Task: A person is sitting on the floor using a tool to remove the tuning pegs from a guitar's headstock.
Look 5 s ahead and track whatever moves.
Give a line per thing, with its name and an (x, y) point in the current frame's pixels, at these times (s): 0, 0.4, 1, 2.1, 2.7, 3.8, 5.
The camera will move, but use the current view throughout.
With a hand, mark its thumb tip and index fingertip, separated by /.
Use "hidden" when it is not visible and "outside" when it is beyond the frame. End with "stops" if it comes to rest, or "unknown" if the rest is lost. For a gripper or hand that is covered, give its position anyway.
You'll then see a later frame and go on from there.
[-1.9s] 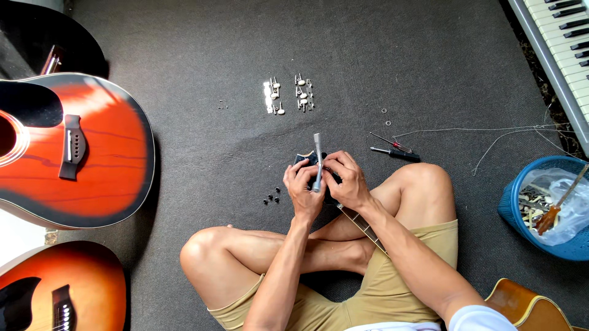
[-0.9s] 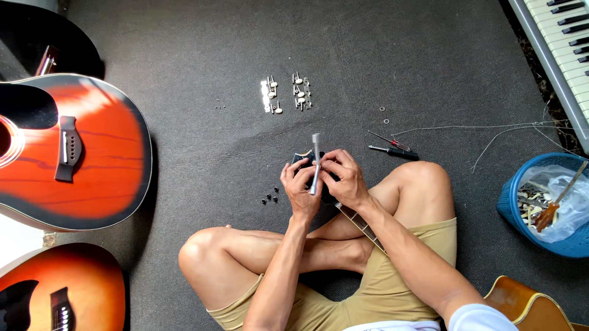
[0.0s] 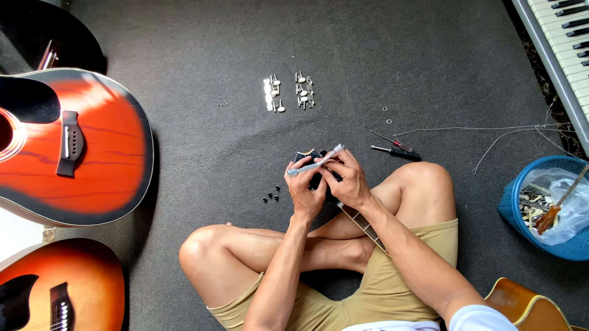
silver Y-shaped socket wrench: (318, 164) (319, 164) (321, 164) (324, 168) (349, 152) (337, 169) (329, 173)
right hand: (317, 168)/(317, 164) (320, 168)/(320, 167) (320, 167)/(316, 163) (319, 171)/(315, 164) (336, 158)/(332, 161) (333, 174)/(330, 168) (324, 173)/(328, 172)

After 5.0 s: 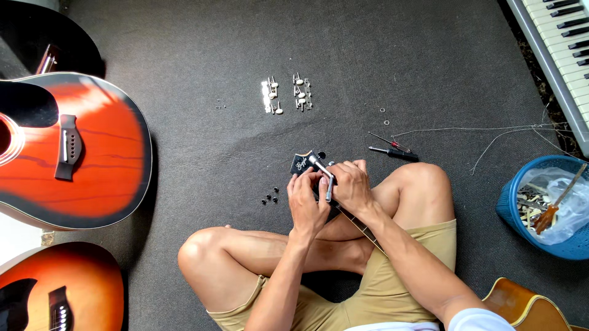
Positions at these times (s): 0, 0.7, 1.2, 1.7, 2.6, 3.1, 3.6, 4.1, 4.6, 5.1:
silver Y-shaped socket wrench: (328, 176) (328, 175) (331, 167) (331, 167) (338, 180) (339, 184) (339, 187) (348, 183) (346, 176) (350, 180)
left hand: (324, 179)/(321, 178) (326, 180)/(321, 178) (324, 178)/(321, 177) (313, 175)/(316, 177) (314, 174)/(321, 174) (314, 177)/(319, 177) (313, 183)/(318, 179) (316, 180)/(321, 174) stops

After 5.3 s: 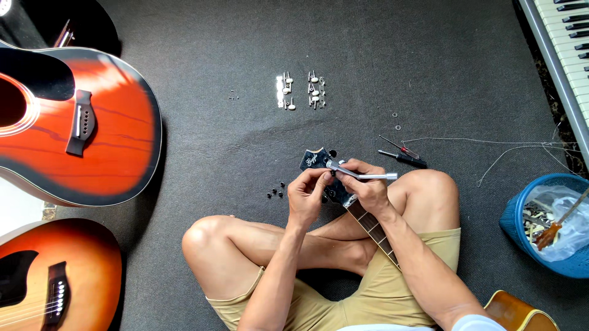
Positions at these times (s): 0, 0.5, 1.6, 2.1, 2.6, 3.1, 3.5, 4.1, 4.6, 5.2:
silver Y-shaped socket wrench: (360, 176) (376, 162) (350, 175) (343, 179) (343, 180) (348, 175) (348, 174) (346, 174) (347, 173) (339, 175)
small black tuner bushing: (332, 174) hidden hidden hidden hidden (275, 185) stops
left hand: (327, 172)/(330, 171) (266, 176)/(265, 178) (270, 178)/(268, 180) (271, 162)/(269, 166) (275, 159)/(274, 164) (325, 170)/(338, 160) (320, 172)/(334, 159) (321, 176)/(333, 160) (322, 175)/(332, 161) (343, 194)/(328, 169)
right hand: (338, 172)/(338, 167) (365, 152)/(360, 145) (343, 167)/(338, 172) (334, 177)/(336, 177) (332, 181)/(339, 181) (332, 175)/(339, 178) (339, 160)/(336, 178) (335, 160)/(336, 180) (335, 161)/(335, 181) (327, 169)/(334, 168)

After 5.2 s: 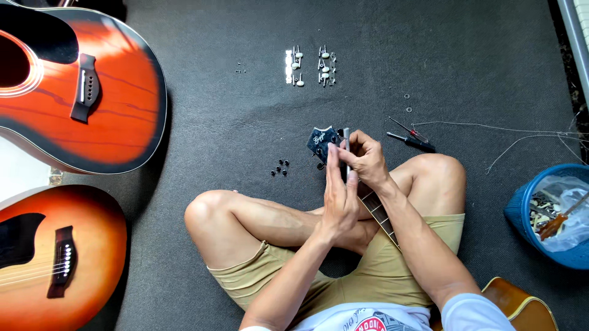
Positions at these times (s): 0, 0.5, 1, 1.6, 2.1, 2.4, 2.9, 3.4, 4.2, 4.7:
silver Y-shaped socket wrench: (347, 154) (370, 143) (354, 142) (351, 151) (343, 159) (347, 151) (343, 162) stops
tan acoustic guitar with black headstock: (386, 223) (389, 221) (394, 223) (393, 223) (393, 223) (395, 226) (395, 227) (399, 226) stops
left hand: (351, 172)/(338, 146) (336, 169)/(304, 157) (352, 162)/(342, 164) (331, 164)/(313, 161) (350, 163)/(348, 159) (352, 160)/(349, 159) (333, 170)/(325, 165) (342, 164)/(340, 164) (347, 164)/(345, 166) (347, 166)/(343, 164)
right hand: (335, 147)/(342, 147) (370, 128)/(357, 137) (346, 147)/(348, 143) (355, 158)/(339, 160) (362, 160)/(342, 168) (349, 157)/(348, 144) (354, 158)/(351, 164) (361, 169)/(352, 164) (338, 150)/(342, 152) (335, 145)/(340, 157)

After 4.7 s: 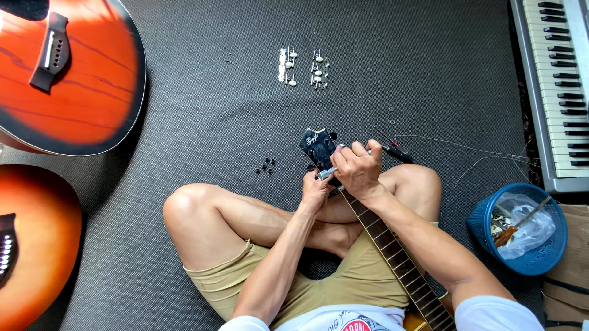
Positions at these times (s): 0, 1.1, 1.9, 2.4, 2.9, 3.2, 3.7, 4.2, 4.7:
silver Y-shaped socket wrench: (342, 165) (343, 165) (349, 155) (345, 156) (342, 155) (339, 162) (338, 158) (339, 166) (341, 157)
right hand: (336, 146)/(339, 159) (337, 153)/(339, 155) (360, 161)/(360, 160) (346, 164)/(348, 161) (347, 164)/(351, 164) (340, 169)/(345, 169) (349, 167)/(347, 162) (345, 170)/(343, 165) (346, 165)/(350, 161)

